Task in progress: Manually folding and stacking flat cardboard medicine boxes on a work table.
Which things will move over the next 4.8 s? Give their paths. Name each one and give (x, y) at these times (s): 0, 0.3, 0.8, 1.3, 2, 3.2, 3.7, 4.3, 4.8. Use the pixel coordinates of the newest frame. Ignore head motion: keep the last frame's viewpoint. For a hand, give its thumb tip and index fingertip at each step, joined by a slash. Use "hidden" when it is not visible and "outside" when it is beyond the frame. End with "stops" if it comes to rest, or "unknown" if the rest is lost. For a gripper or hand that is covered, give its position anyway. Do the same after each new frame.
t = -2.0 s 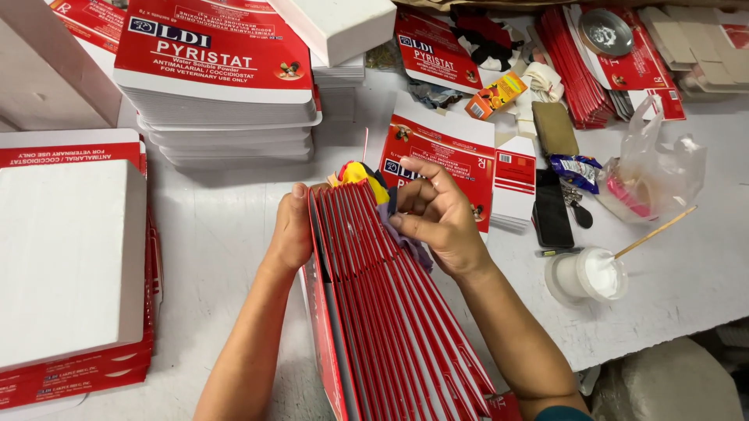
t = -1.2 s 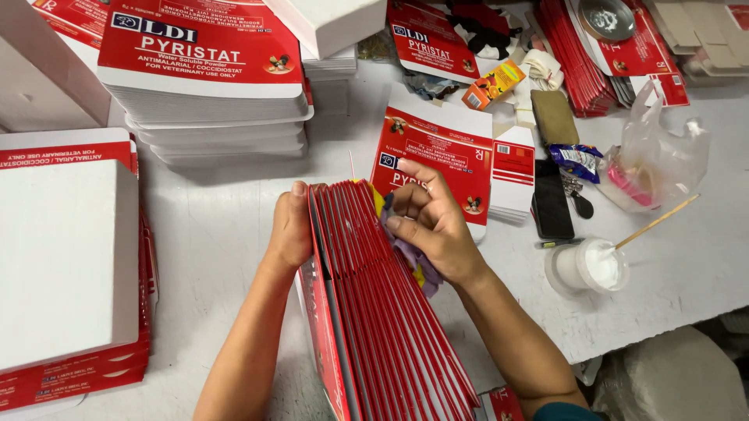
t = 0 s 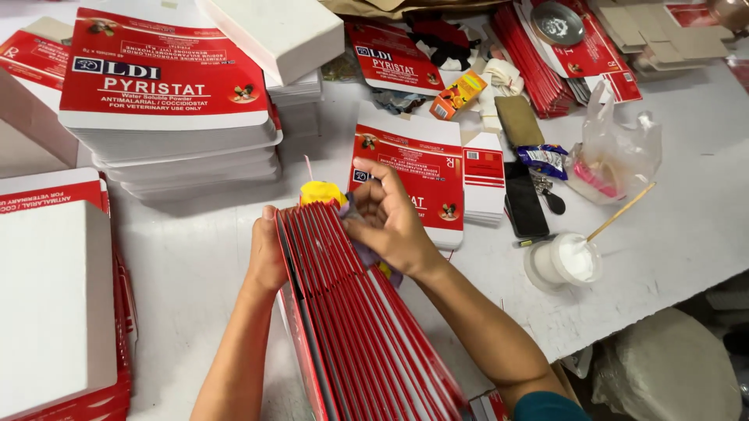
yellow and purple cloth rag: (349, 222) (376, 249) (365, 227) (349, 211) (350, 207) (349, 210) (355, 227) (362, 231) (367, 210)
left hand: (263, 206)/(320, 212) (266, 205)/(314, 227) (270, 201)/(302, 232) (268, 203)/(303, 230) (274, 208)/(311, 228) (274, 208)/(304, 233) (258, 207)/(291, 235) (260, 211)/(286, 243) (267, 204)/(293, 231)
right hand: (344, 226)/(356, 162) (367, 250)/(374, 186) (379, 220)/(382, 166) (357, 247)/(358, 174) (360, 234)/(365, 170) (353, 243)/(379, 171) (353, 258)/(377, 183) (368, 245)/(381, 186) (392, 211)/(401, 155)

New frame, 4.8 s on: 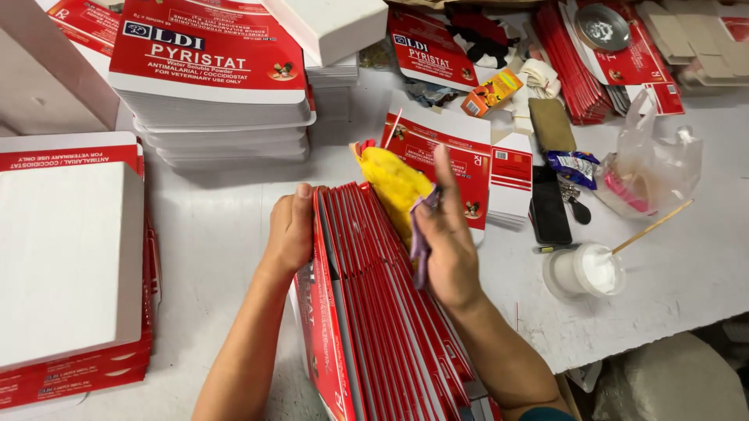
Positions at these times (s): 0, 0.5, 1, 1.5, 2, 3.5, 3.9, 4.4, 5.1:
bundle of flattened red medicine boxes: (384, 310) (380, 314) (375, 314) (375, 317) (376, 316) (377, 313) (378, 315) (369, 320) (363, 319)
yellow and purple cloth rag: (401, 201) (372, 219) (376, 210) (377, 217) (375, 203) (380, 205) (368, 179) (388, 198) (379, 210)
left hand: (300, 186)/(320, 216) (302, 184)/(327, 211) (308, 187)/(324, 222) (313, 187)/(322, 222) (313, 188)/(326, 222) (300, 187)/(332, 215) (300, 187)/(351, 202) (280, 190)/(328, 212) (253, 209)/(311, 219)
right hand: (428, 205)/(442, 149) (378, 235)/(410, 147) (375, 230)/(400, 132) (373, 232)/(404, 140) (375, 216)/(389, 130) (376, 234)/(401, 136) (366, 219)/(403, 126) (413, 202)/(397, 162) (430, 206)/(398, 169)

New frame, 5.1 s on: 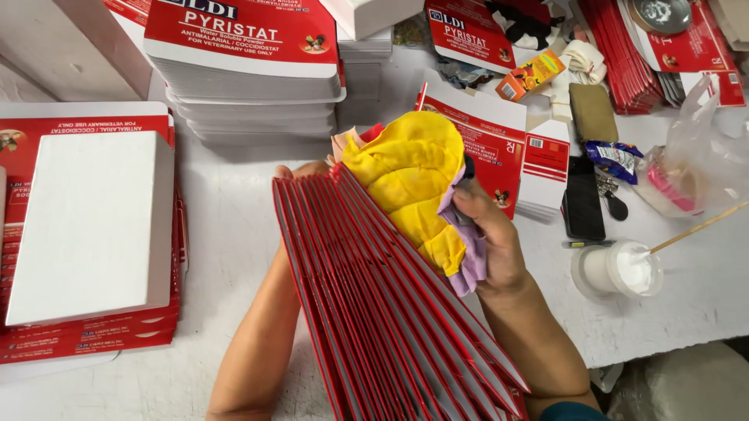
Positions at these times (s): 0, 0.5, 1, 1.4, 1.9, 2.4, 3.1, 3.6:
bundle of flattened red medicine boxes: (384, 304) (320, 243) (341, 242) (362, 271) (394, 248) (408, 265) (425, 303) (407, 286)
yellow and purple cloth rag: (412, 193) (594, 265) outside stops
left hand: (279, 187)/(335, 200) (300, 209)/(340, 213) (280, 215)/(314, 209) (257, 198)/(303, 183) (224, 190)/(266, 170) (249, 334)/(267, 241) (356, 347)/(355, 247) (365, 335)/(354, 245)

